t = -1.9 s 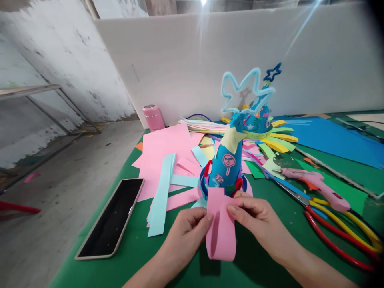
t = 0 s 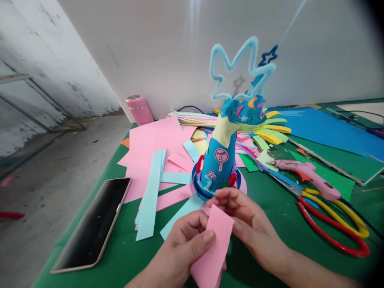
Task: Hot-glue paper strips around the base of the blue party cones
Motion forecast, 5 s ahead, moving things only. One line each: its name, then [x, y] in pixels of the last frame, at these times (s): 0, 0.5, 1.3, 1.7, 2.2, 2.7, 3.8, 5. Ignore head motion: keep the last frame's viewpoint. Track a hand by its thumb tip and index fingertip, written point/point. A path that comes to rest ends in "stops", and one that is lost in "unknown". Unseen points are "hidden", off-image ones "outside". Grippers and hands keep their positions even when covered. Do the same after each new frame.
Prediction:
pink paper strip: [214, 248] [216, 248] [215, 250] [216, 251] [216, 243] [214, 244] [212, 232] [227, 216]
left hand: [215, 233]/[213, 238] [220, 225]/[219, 236] [218, 224]/[217, 240] [219, 224]/[217, 241] [224, 228]/[222, 235] [224, 225]/[225, 234] [223, 227]/[218, 242] [216, 224]/[203, 253]
right hand: [233, 221]/[220, 200] [218, 215]/[224, 228] [216, 222]/[218, 229] [217, 221]/[220, 231] [219, 215]/[225, 229] [218, 217]/[226, 230] [220, 218]/[227, 232] [247, 194]/[248, 204]

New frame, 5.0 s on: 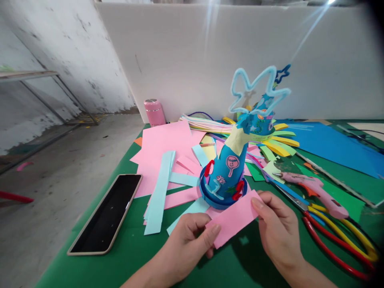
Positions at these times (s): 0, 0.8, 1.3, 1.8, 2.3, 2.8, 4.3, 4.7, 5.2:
pink paper strip: [234, 219] [219, 251] [225, 229] [236, 217] [239, 221] [242, 222] [231, 252] [228, 255] [225, 250]
left hand: [224, 225]/[210, 251] [228, 226]/[222, 246] [229, 230]/[222, 252] [223, 225]/[218, 251] [232, 238]/[223, 254] [225, 229]/[229, 266] [242, 218]/[235, 235] [238, 226]/[232, 240] [235, 226]/[225, 238]
right hand: [254, 201]/[255, 210] [227, 219]/[231, 230] [240, 207]/[245, 222] [256, 198]/[260, 211] [259, 200]/[261, 211] [258, 198]/[260, 209] [235, 215]/[243, 230] [234, 222]/[242, 236] [244, 215]/[245, 226]

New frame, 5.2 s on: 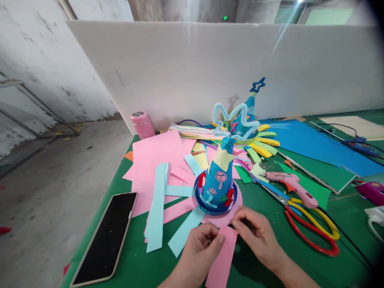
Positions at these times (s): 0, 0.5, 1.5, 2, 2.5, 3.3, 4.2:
pink paper strip: [222, 257] [222, 261] [225, 260] [230, 263] [233, 267] [229, 270] [205, 277]
pink hot glue gun: [292, 183] [292, 183] [292, 183] [313, 178] [312, 178] hidden [246, 236]
left hand: [229, 234]/[222, 246] [228, 236]/[221, 246] [228, 243]/[225, 254] [230, 246]/[230, 259] [233, 247]/[235, 259] [230, 263]/[234, 271] [210, 247]/[214, 253]
right hand: [235, 223]/[238, 231] [307, 204]/[310, 196] [294, 194]/[299, 184] [312, 191]/[315, 190] [313, 193]/[317, 194] unknown

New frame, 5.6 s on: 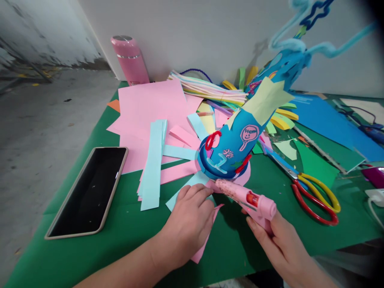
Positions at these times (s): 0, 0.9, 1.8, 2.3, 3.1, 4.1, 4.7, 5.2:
pink paper strip: [206, 236] [207, 235] [207, 235] [207, 235] [208, 234] [217, 217] [213, 219] [210, 212]
pink hot glue gun: [251, 202] [256, 204] [263, 206] [282, 205] [315, 154] [318, 159] stops
left hand: [216, 207]/[215, 215] [216, 207]/[215, 215] [215, 207]/[216, 215] [214, 208]/[215, 214] [215, 206]/[214, 215] [219, 200]/[214, 213] [211, 194]/[212, 185] [207, 195]/[212, 193]
right hand: [252, 224]/[244, 202] [258, 227]/[249, 207] [266, 231]/[258, 210] [279, 231]/[273, 216] [315, 159]/[315, 159] [238, 210]/[242, 204] [225, 209]/[225, 211] [220, 196]/[216, 193]

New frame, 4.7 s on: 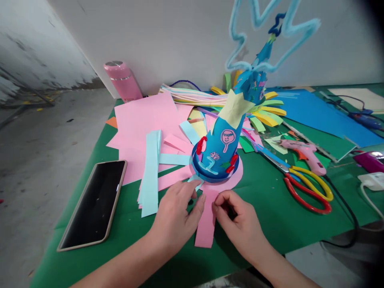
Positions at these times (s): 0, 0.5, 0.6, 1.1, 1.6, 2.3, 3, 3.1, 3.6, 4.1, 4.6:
left hand: [202, 195]/[204, 187] [200, 197]/[206, 195] [200, 197]/[206, 194] [201, 198]/[208, 189] stops
right hand: [218, 208]/[217, 210] [214, 196]/[210, 194] [214, 196]/[210, 193] [214, 195]/[209, 192] [214, 194]/[208, 190] [217, 202]/[210, 192] [217, 201]/[210, 187] stops

